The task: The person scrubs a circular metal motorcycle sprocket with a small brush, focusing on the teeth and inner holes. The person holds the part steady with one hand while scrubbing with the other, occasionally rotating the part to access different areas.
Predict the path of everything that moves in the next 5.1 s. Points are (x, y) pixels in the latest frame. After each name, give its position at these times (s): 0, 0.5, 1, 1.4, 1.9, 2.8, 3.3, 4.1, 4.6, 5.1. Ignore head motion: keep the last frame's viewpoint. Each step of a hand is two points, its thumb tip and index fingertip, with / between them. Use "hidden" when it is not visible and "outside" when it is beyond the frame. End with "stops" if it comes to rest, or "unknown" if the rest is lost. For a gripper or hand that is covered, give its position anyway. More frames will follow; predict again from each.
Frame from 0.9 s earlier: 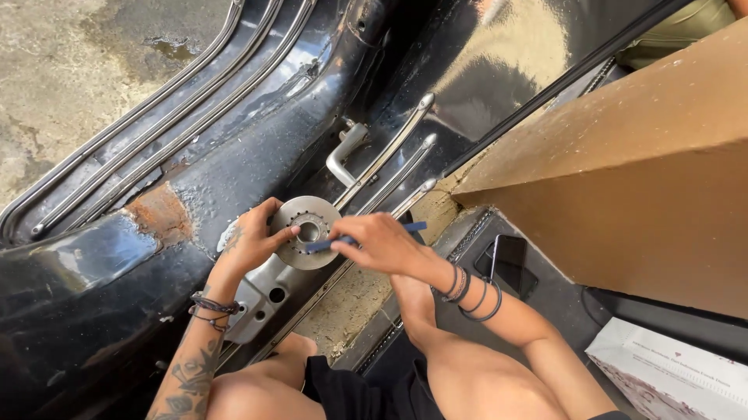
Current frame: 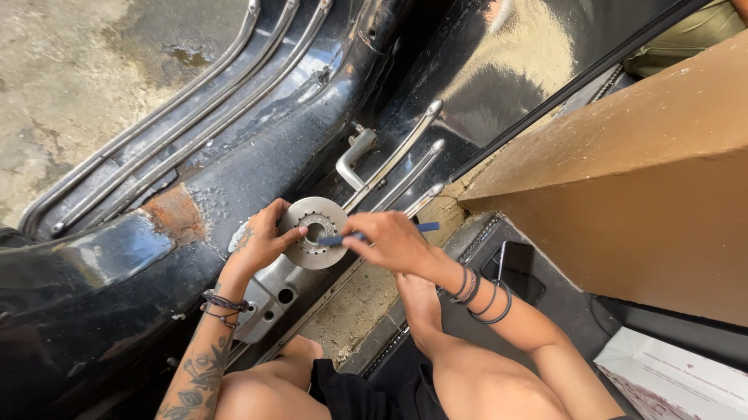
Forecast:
round metal sprocket plate: (314, 232) (315, 234) (318, 233) (317, 232) (318, 231) (324, 241) (323, 237) (324, 236) stops
small blue brush: (369, 234) (373, 226) (370, 222) (373, 217) (361, 226) (379, 242) (386, 224) (373, 253) (372, 241) (370, 224)
left hand: (306, 231)/(292, 220) (305, 232)/(292, 220) (308, 231)/(294, 217) (309, 231)/(295, 216) (310, 229)/(296, 217) (327, 260)/(319, 216) (322, 257)/(319, 226) (336, 254)/(302, 209) (354, 259)/(303, 208) (350, 259)/(304, 202)
right hand: (346, 242)/(349, 237) (347, 233)/(350, 227) (347, 224)/(347, 205) (351, 221)/(353, 203) (342, 245)/(347, 220) (360, 248)/(352, 248) (385, 231)/(379, 212) (352, 243)/(334, 221) (347, 236)/(327, 217) (362, 222)/(349, 211)

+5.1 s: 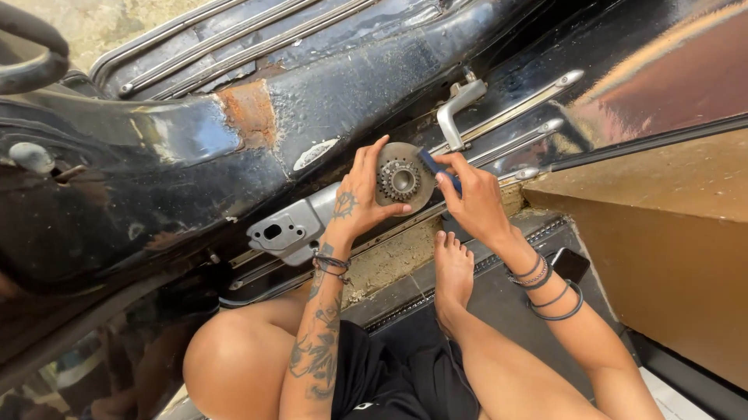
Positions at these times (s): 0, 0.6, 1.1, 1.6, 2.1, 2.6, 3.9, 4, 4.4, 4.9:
small blue brush: (451, 182) (461, 180) (458, 177) (450, 186) (448, 189) (444, 193) (438, 214) (447, 200) (437, 214) (438, 214)
right hand: (443, 177)/(433, 161) (451, 179)/(441, 162) (450, 177)/(439, 159) (444, 181)/(432, 168) (438, 186)/(428, 170) (437, 189)/(426, 171) (419, 215)/(407, 206) (427, 196)/(417, 185) (415, 215)/(405, 203) (418, 215)/(406, 202)

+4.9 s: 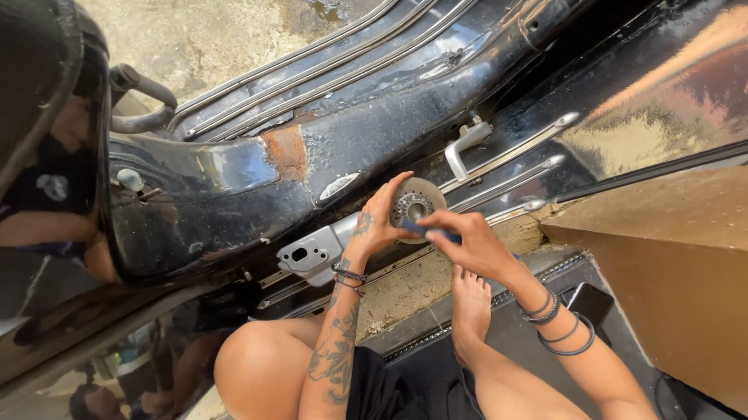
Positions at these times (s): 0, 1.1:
small blue brush: (448, 237) (431, 207)
right hand: (430, 238)/(419, 226) (409, 226)/(422, 200)

